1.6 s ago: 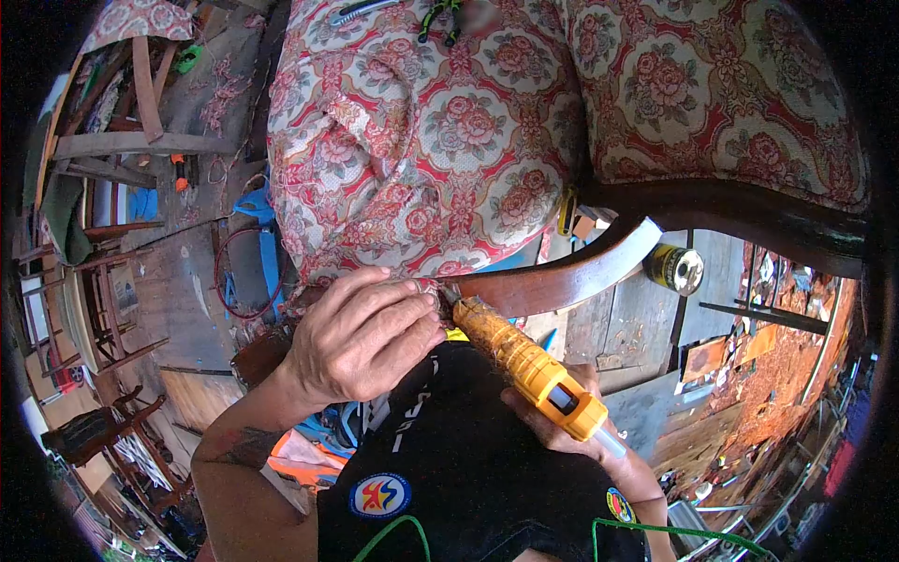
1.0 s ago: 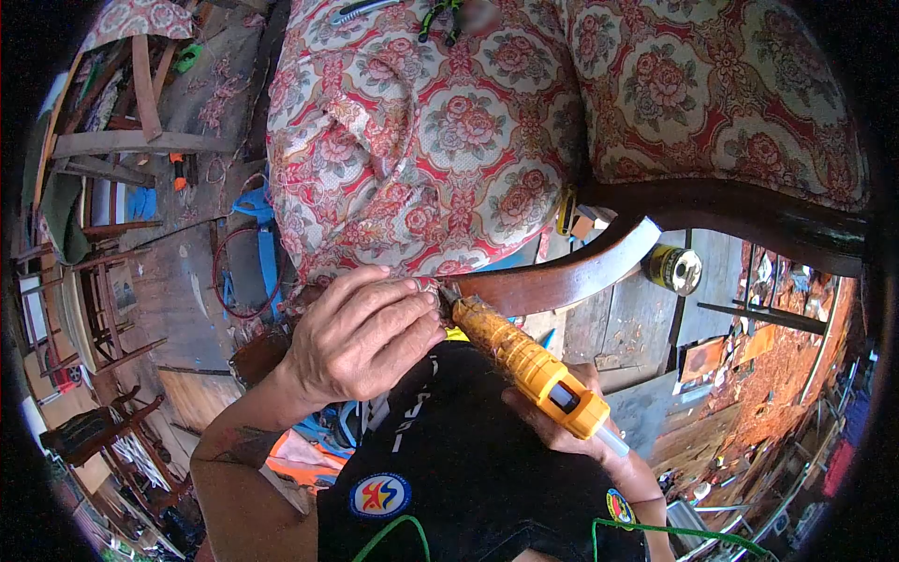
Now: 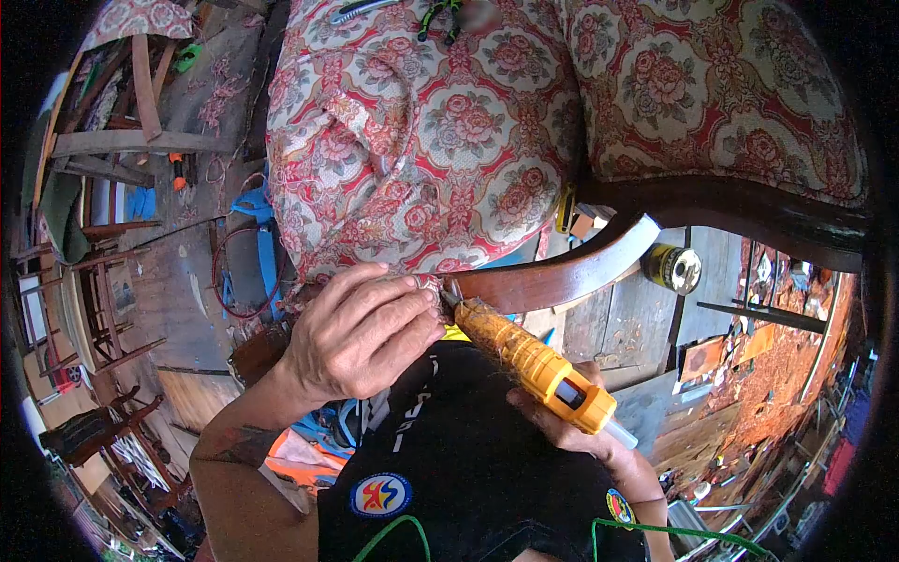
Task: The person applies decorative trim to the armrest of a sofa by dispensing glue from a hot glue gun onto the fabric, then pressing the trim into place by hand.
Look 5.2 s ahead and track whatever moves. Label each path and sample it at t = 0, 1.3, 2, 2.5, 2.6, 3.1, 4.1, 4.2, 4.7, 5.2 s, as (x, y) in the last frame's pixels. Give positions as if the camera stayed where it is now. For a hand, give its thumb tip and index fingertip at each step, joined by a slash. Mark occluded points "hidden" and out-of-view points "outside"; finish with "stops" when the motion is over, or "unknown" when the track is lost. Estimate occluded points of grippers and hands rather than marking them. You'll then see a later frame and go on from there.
yellow hot glue gun: (535, 367) (542, 365) (548, 364) (553, 363) (554, 364) (561, 358) (590, 334) (633, 349) (590, 300) (590, 301)
right hand: (510, 407)/(516, 384) (526, 410)/(524, 394) (525, 413)/(535, 391) (538, 421)/(526, 396) (538, 424)/(526, 398) (551, 424)/(539, 389) (616, 381)/(594, 389) (655, 397)/(618, 389) (570, 311)/(577, 304) (566, 284)/(575, 278)

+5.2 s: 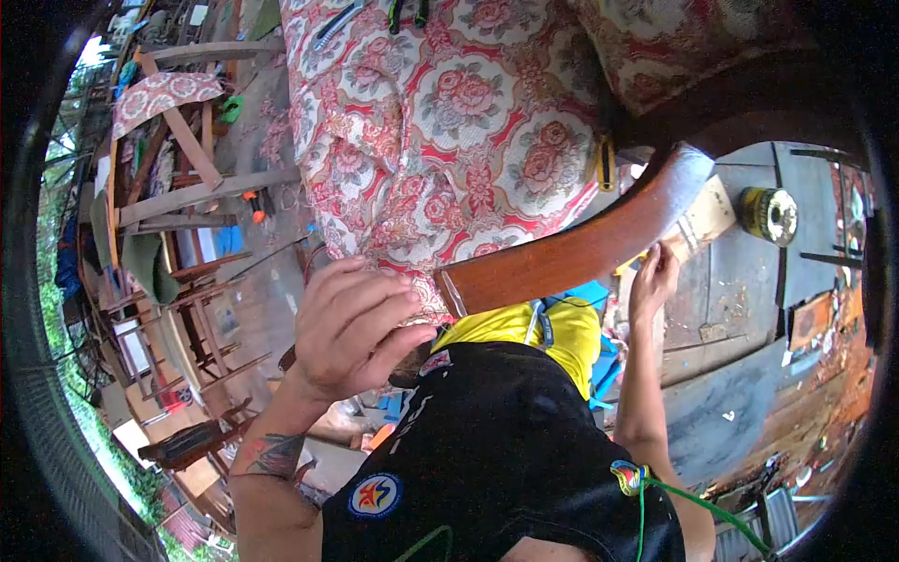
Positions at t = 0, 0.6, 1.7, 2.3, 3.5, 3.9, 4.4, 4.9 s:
yellow hot glue gun: (662, 269) (624, 277) (624, 277) (624, 277) hidden hidden hidden hidden
floral fabric trim strip: (428, 298) (427, 299) (431, 290) (433, 290) (438, 288) stops
left hand: (422, 331)/(415, 306) (377, 317)/(387, 295) (384, 270)/(400, 257) (386, 257)/(409, 249) (411, 261)/(421, 250) (420, 266)/(432, 254) (424, 265)/(436, 263) (424, 267)/(438, 263)
right hand: (644, 251)/(655, 242) (491, 345)/(451, 321) (490, 347)/(445, 321) (490, 346)/(446, 320) (492, 350)/(445, 319) (489, 345)/(447, 320) (486, 347)/(445, 319) (487, 341)/(435, 290)

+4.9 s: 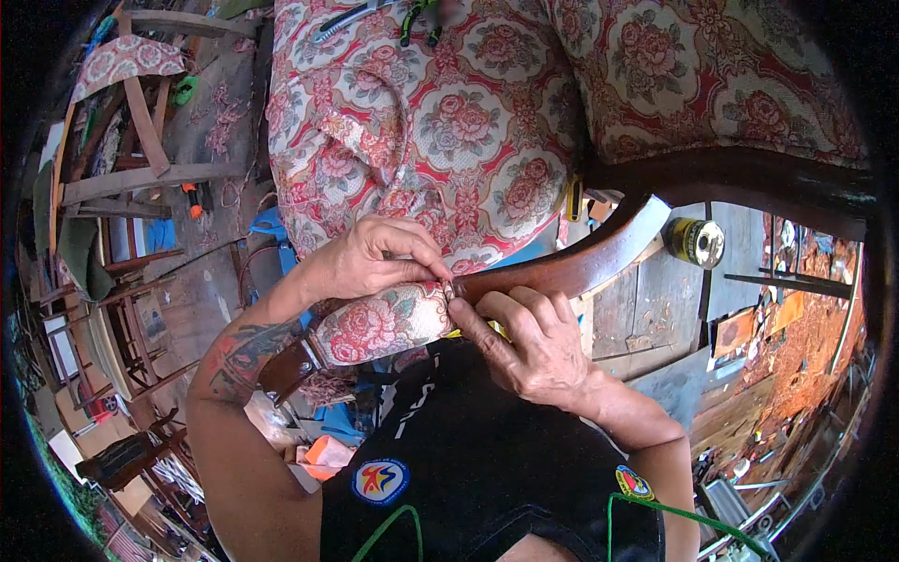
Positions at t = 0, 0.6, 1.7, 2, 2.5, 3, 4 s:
left hand: (427, 278)/(444, 276) (424, 279)/(437, 275) (421, 275)/(434, 270) (422, 279)/(436, 272) (419, 275)/(432, 267) (426, 278)/(440, 264) (461, 334)/(449, 277)
right hand: (491, 345)/(457, 300) (472, 335)/(451, 285) (469, 298)/(461, 280) (488, 246)/(491, 240) (474, 322)/(464, 273) (467, 337)/(445, 270) (484, 330)/(452, 265)

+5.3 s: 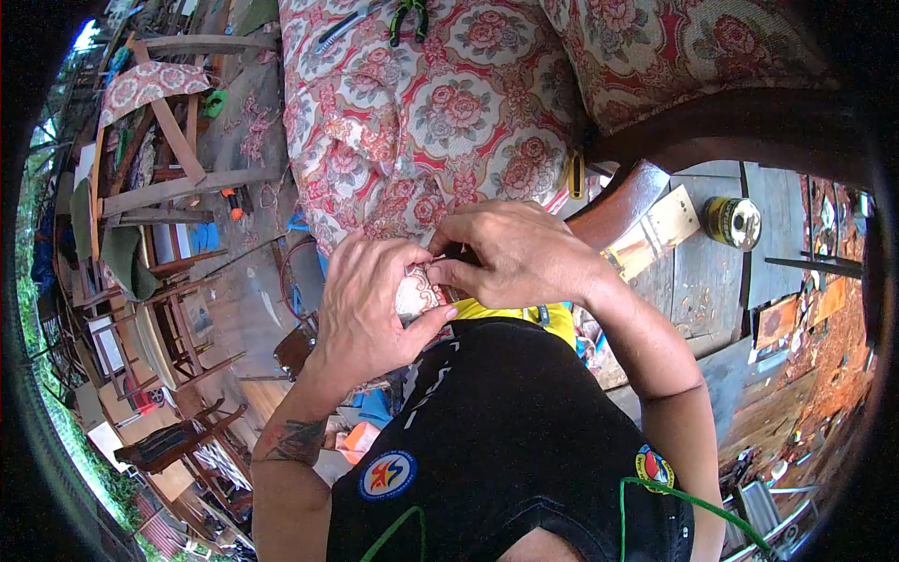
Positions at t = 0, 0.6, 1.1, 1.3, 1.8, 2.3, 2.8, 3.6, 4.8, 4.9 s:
left hand: (444, 309)/(423, 254) (445, 308)/(423, 254) (445, 311)/(420, 253) (443, 311)/(418, 252) (444, 310)/(420, 251) (448, 312)/(426, 252) (434, 255)/(417, 252) (455, 252)/(415, 252) (414, 252)/(406, 253) (421, 255)/(412, 255)
right hand: (442, 268)/(449, 254) (457, 259)/(452, 243) (462, 257)/(447, 247) (460, 264)/(439, 251) (459, 257)/(443, 244) (470, 248)/(459, 237) (477, 222)/(468, 213) (595, 335)/(591, 333) (585, 246)/(575, 259) (598, 249)/(586, 254)

